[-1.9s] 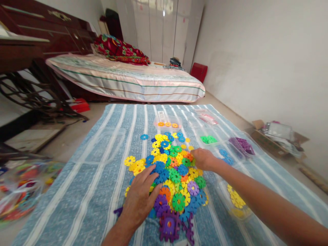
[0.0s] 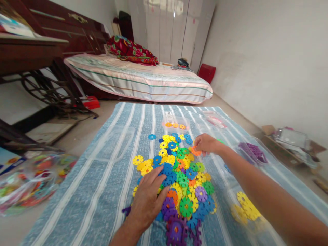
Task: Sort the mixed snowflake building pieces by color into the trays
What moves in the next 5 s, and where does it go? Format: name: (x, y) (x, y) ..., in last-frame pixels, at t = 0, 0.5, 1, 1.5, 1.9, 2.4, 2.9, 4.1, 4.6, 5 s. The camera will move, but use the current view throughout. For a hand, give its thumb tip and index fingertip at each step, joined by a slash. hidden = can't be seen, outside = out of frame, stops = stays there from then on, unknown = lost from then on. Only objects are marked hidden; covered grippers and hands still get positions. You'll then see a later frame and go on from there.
green snowflake piece: (183, 152) (183, 152) (179, 152) (180, 146) (202, 133) (201, 144) (210, 134) hidden hidden hidden
blue snowflake piece: hidden hidden hidden hidden (188, 141) (188, 141) (188, 141) (184, 140) (186, 139) (200, 128)
right hand: (195, 150)/(195, 148) (182, 147)/(185, 146) (182, 156)/(179, 152) (183, 145)/(184, 148) (203, 134)/(206, 137) (202, 144)/(204, 148) (211, 134)/(214, 138) (189, 143)/(185, 141) (188, 144)/(186, 139) (196, 129)/(201, 128)

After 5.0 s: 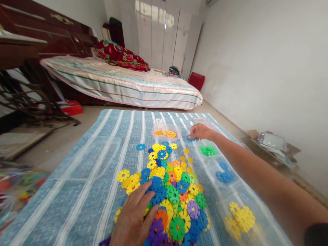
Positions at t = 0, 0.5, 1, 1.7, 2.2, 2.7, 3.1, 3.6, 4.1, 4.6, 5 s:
blue snowflake piece: (192, 138) (222, 163) hidden hidden hidden hidden hidden hidden hidden hidden hidden
green snowflake piece: (173, 195) (173, 195) (173, 195) (172, 194) (171, 190) (182, 176) (205, 149) hidden hidden hidden hidden
right hand: (188, 139)/(193, 138) (221, 163)/(222, 159) (192, 179)/(187, 174) (176, 205)/(171, 187) (177, 195)/(172, 189) (182, 182)/(186, 179) (205, 154)/(209, 155) (207, 206)/(196, 193) (205, 205)/(198, 195) (205, 207)/(200, 202) (204, 205)/(199, 199)

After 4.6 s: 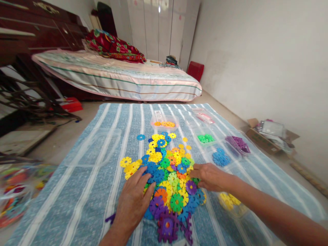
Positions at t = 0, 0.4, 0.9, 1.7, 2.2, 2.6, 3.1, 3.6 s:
green snowflake piece: (196, 180) (195, 178) (215, 172) (225, 184) stops
light purple snowflake piece: (191, 187) (191, 187) (191, 187) (190, 197) hidden hidden hidden hidden
purple square piece: (167, 227) (167, 227) (167, 227) (167, 227) (197, 186) (217, 159) hidden hidden
purple notched piece: (110, 219) (110, 219) (110, 219) (110, 219) (110, 219) (110, 219) (110, 219) (122, 219)
left hand: (153, 184)/(151, 176) (153, 184)/(151, 176) (153, 184)/(151, 176) (154, 185)/(152, 178) (152, 182)/(149, 175) (147, 181)/(145, 173) (127, 180)/(127, 176) (121, 226)/(116, 216)
right hand: (200, 185)/(195, 182) (199, 184)/(194, 180) (215, 176)/(217, 175) (190, 207)/(187, 197) (158, 232)/(161, 224) (217, 164)/(218, 162) (233, 140)/(234, 140) (161, 237)/(158, 209)

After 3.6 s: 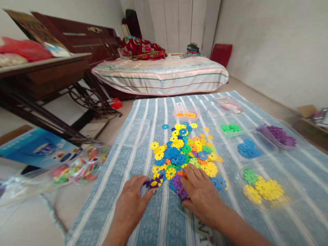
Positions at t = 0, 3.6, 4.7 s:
purple snowflake piece: (183, 193) (240, 177) hidden
right hand: (182, 202)/(179, 181) (236, 179)/(230, 178) (232, 175)/(231, 177)

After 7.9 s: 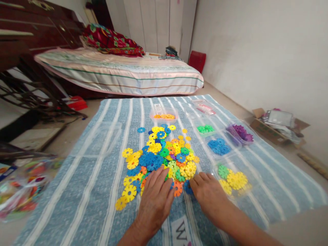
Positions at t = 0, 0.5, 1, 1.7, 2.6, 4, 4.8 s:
blue snowflake piece: (188, 187) (188, 189) (185, 193) (188, 193) hidden hidden hidden
clear plastic tray: (97, 139) (97, 139) (97, 139) (97, 139) (97, 139) (97, 139) (93, 144)
left hand: (171, 188)/(173, 182) (169, 187)/(171, 181) (167, 188)/(169, 182) (166, 187)/(169, 182) (137, 173)/(128, 165) (149, 160)/(149, 152) (125, 154)/(125, 149)
right hand: (196, 188)/(193, 190) (198, 185)/(192, 187) (190, 196)/(183, 199) (191, 193)/(190, 191) (196, 155)/(196, 155) (151, 182)/(148, 179) (156, 151)/(156, 149)

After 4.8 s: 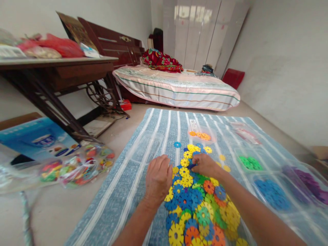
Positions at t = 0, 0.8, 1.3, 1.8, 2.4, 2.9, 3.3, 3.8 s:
dark blue snowflake piece: (193, 163) (144, 174) (141, 176) stops
clear plastic tray: (145, 148) (152, 162) (150, 164) (146, 162) stops
left hand: (170, 166)/(171, 161) (151, 187)/(155, 180) (148, 191)/(152, 185) (155, 192)/(157, 183) (176, 190)/(172, 177) (185, 163)/(180, 155) (189, 151)/(182, 146) (187, 171)/(185, 162)
right hand: (194, 170)/(194, 167) (147, 176)/(148, 175) (180, 142)/(178, 143) unknown

